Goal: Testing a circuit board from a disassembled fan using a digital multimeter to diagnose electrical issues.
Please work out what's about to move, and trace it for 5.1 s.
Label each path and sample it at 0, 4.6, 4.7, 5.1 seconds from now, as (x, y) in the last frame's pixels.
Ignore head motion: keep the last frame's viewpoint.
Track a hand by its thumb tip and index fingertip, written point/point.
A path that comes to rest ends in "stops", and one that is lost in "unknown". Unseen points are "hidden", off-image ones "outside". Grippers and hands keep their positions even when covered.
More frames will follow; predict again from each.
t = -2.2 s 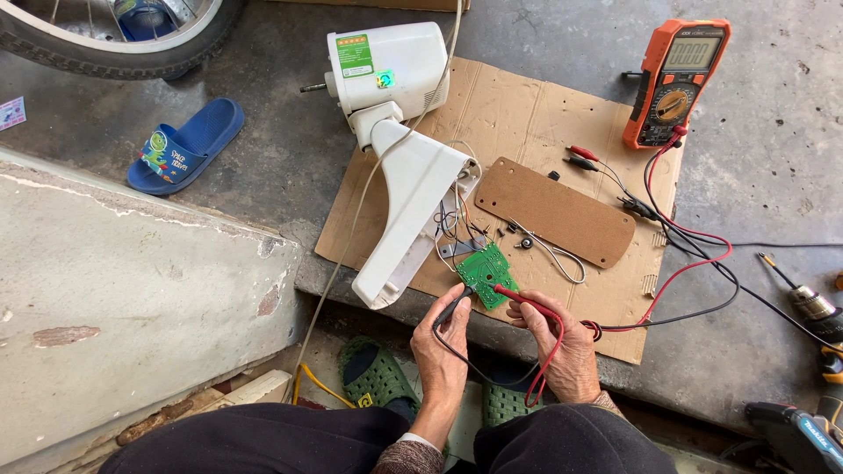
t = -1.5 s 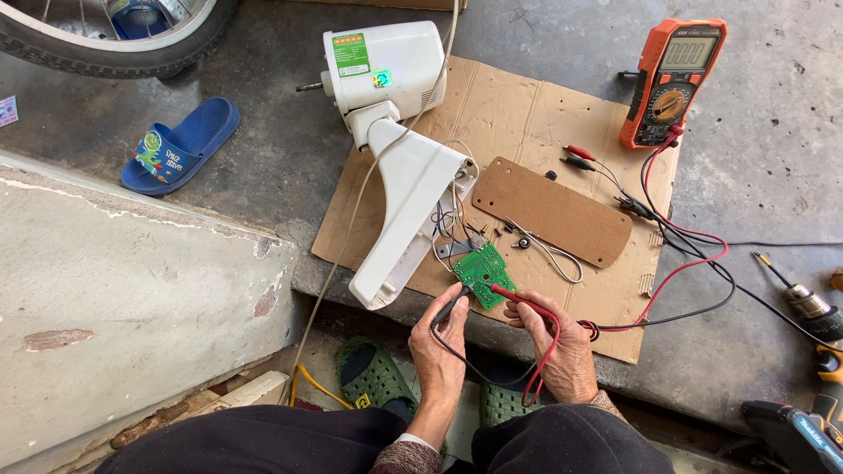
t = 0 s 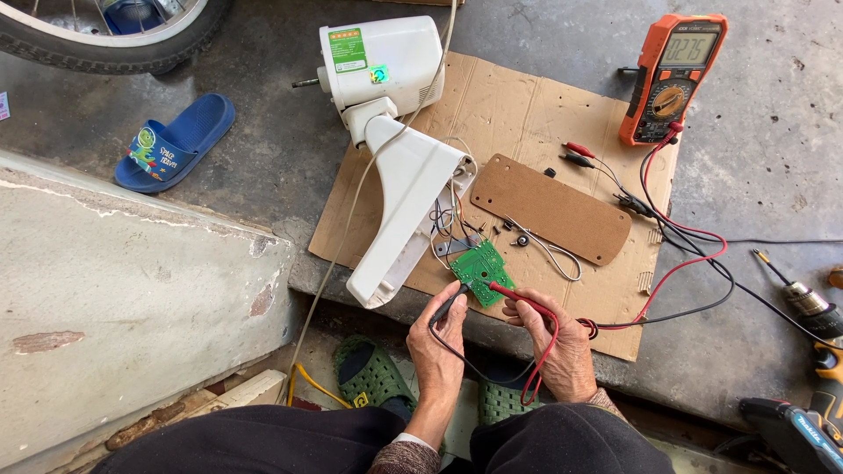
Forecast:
red multimeter probe: (508, 294) (517, 294) (525, 292) (560, 326)
black multimeter probe: (448, 303) hidden hidden (526, 343)
right hand: (522, 307)/(514, 292) (516, 298)/(507, 287) (521, 300)/(512, 289) (572, 326)/(553, 315)

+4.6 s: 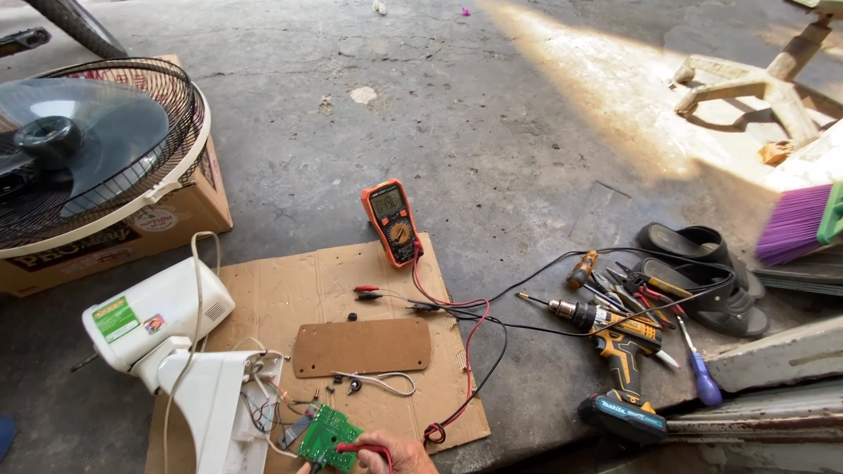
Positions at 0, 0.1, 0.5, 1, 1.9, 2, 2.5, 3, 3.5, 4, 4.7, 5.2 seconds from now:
red multimeter probe: (356, 448) (356, 444) (403, 450) (429, 436) (519, 350) stops
black multimeter probe: hidden hidden outside (450, 466) (498, 372) stops
gray metal bracket: (296, 428) (296, 428) (296, 428) (296, 428) (296, 428) (296, 428) (296, 428) (296, 428) (296, 428) (296, 428) (304, 427) (293, 376)
right hand: (359, 451)/(345, 446) (357, 453)/(343, 449) (401, 452)/(389, 448) (434, 438)/(417, 439) (385, 451)/(381, 442) (378, 447)/(374, 432) (369, 438)/(367, 442) (370, 436)/(372, 444) (372, 421)/(374, 425) (372, 433)/(374, 430) (365, 443)/(368, 444) (360, 452)/(363, 454)

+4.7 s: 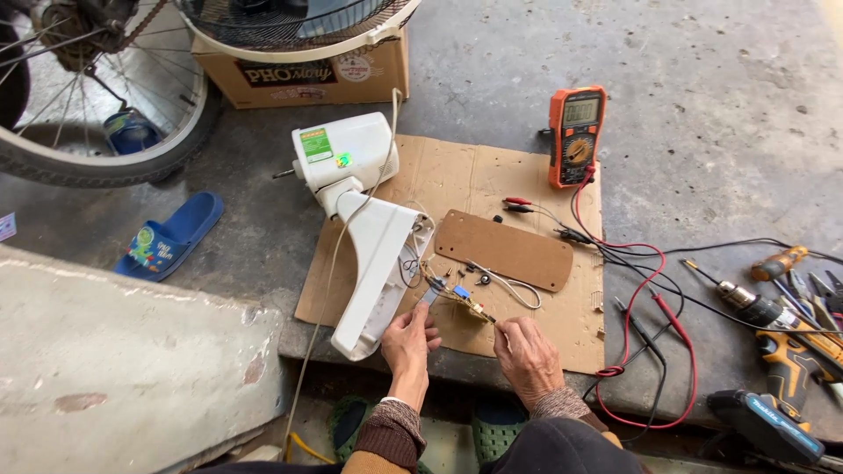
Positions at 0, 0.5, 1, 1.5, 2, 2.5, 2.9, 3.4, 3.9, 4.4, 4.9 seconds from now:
gray metal bracket: (429, 296) (444, 247) (453, 235) stops
left hand: (422, 303)/(425, 312) (445, 267)/(448, 271) (428, 294)/(428, 292) (442, 348)/(443, 356) (436, 325)/(434, 335) (438, 325)/(439, 341) stops
right hand: (496, 328)/(500, 329) (490, 334)/(492, 335) (484, 339)/(488, 339) (479, 355)/(472, 338) (473, 356)/(467, 338) (472, 357)/(467, 338) (471, 358)/(466, 339) (473, 359)/(468, 338) (477, 357)/(468, 337) (482, 358)/(467, 338) (484, 359)/(467, 338)

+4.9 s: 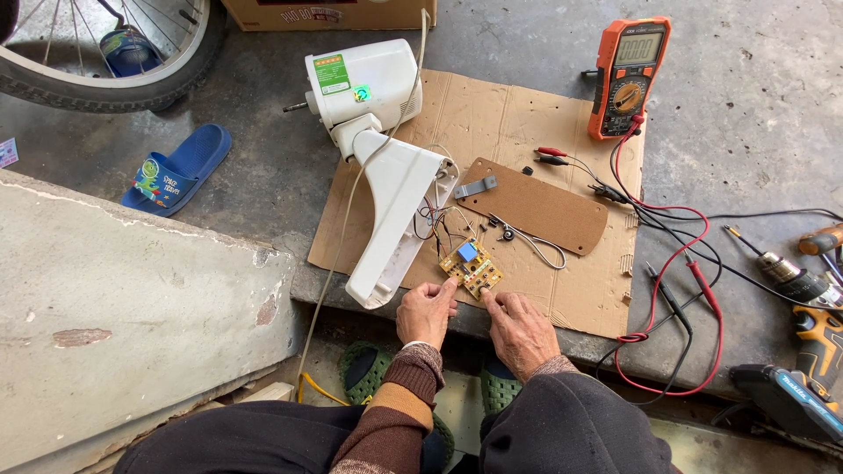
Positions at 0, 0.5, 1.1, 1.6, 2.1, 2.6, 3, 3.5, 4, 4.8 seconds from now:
left hand: (457, 280)/(452, 298) (456, 281)/(453, 298) (456, 282)/(452, 298) (457, 283)/(452, 298) (458, 285)/(452, 298) (462, 296)/(451, 299) (472, 302)/(454, 302) stops

